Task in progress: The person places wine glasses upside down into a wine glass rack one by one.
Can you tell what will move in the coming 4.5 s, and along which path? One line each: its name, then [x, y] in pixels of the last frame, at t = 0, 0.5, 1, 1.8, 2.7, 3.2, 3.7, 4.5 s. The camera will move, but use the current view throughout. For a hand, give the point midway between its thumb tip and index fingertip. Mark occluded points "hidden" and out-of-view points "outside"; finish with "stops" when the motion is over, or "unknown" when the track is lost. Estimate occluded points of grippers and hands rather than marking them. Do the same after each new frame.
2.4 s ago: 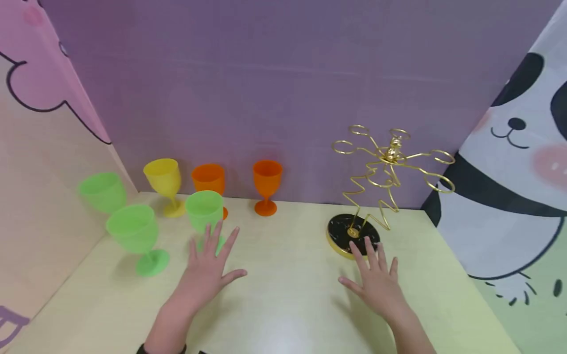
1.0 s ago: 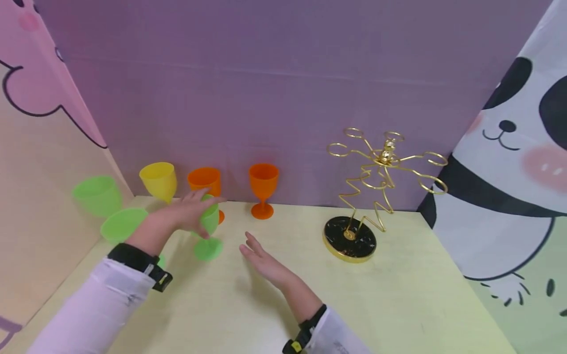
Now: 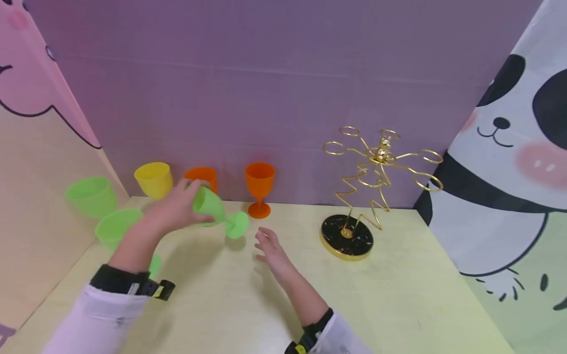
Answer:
green plastic wine glass: [214, 209] [231, 216] [252, 228] [268, 234] [275, 227] [274, 229] [273, 229] [297, 212]
left hand: [213, 204] [220, 210] [234, 222] [249, 232] [259, 230] [259, 232] [259, 232] [210, 210]
right hand: [259, 230] [266, 228] [279, 219] [276, 227] [277, 224] [277, 224] [276, 224] [299, 207]

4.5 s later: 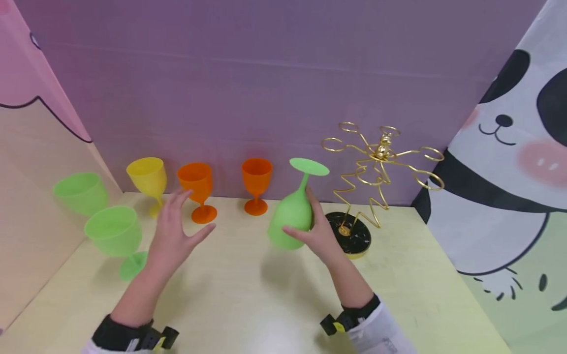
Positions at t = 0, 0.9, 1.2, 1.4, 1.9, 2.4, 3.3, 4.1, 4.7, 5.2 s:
green plastic wine glass: [294, 211] [325, 200] [330, 201] [329, 202] [324, 202] [325, 198] [334, 192] [345, 193] [351, 196] [352, 200]
left hand: [204, 208] [150, 197] [150, 200] [151, 202] [152, 207] [149, 212] [142, 216] stops
right hand: [297, 205] [326, 194] [331, 194] [330, 195] [324, 197] [325, 195] [334, 191] [345, 193] [351, 195] [354, 198]

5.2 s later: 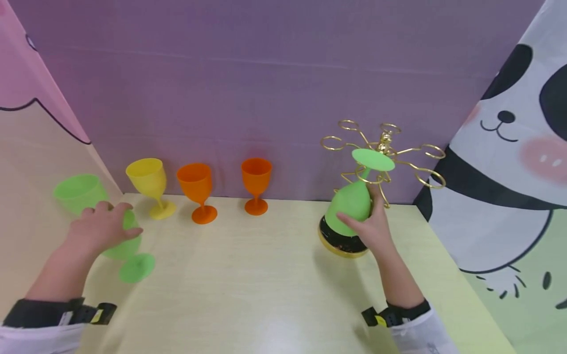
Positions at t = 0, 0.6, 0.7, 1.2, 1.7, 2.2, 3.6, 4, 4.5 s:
green plastic wine glass: [353, 200] [354, 206] [354, 206] [355, 207] [353, 209] stops
right hand: [354, 198] [355, 204] [355, 205] [355, 208] [355, 213] [356, 223] [429, 187] [424, 146] [394, 135]

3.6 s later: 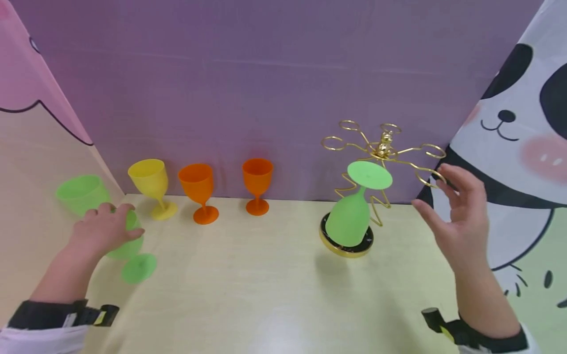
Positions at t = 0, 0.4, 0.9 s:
right hand: [429, 186] [424, 145] [394, 134]

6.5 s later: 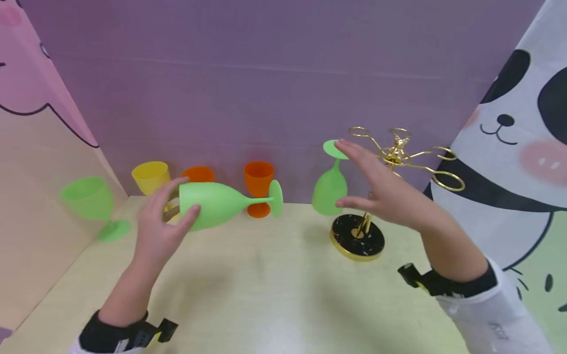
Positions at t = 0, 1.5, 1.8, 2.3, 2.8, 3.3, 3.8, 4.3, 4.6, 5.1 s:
green plastic wine glass: [223, 204] [283, 236] [285, 241] [288, 247] [289, 251] [289, 251] [290, 247] [287, 244] stops
left hand: [196, 193] [261, 227] [270, 234] [278, 240] [282, 245] [282, 245] [283, 243] [281, 241] stops
right hand: [337, 176] [311, 223] [307, 228] [301, 238] [298, 246] [297, 250] [298, 247] [294, 243] stops

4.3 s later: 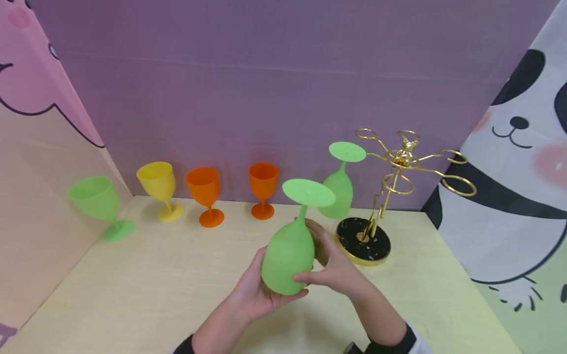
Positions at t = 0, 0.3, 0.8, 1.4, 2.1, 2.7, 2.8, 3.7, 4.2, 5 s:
green plastic wine glass: [291, 248] [292, 246] [291, 244] [303, 231] [322, 210] [329, 202] [330, 201] [356, 202] [362, 209] [370, 212]
left hand: [285, 244] [286, 243] [284, 241] [245, 217] [216, 175] [223, 169] [222, 169] [224, 180] [220, 183] [219, 185]
right hand: [299, 247] [299, 245] [298, 243] [312, 230] [330, 207] [335, 199] [337, 198] [363, 196] [371, 203] [376, 209]

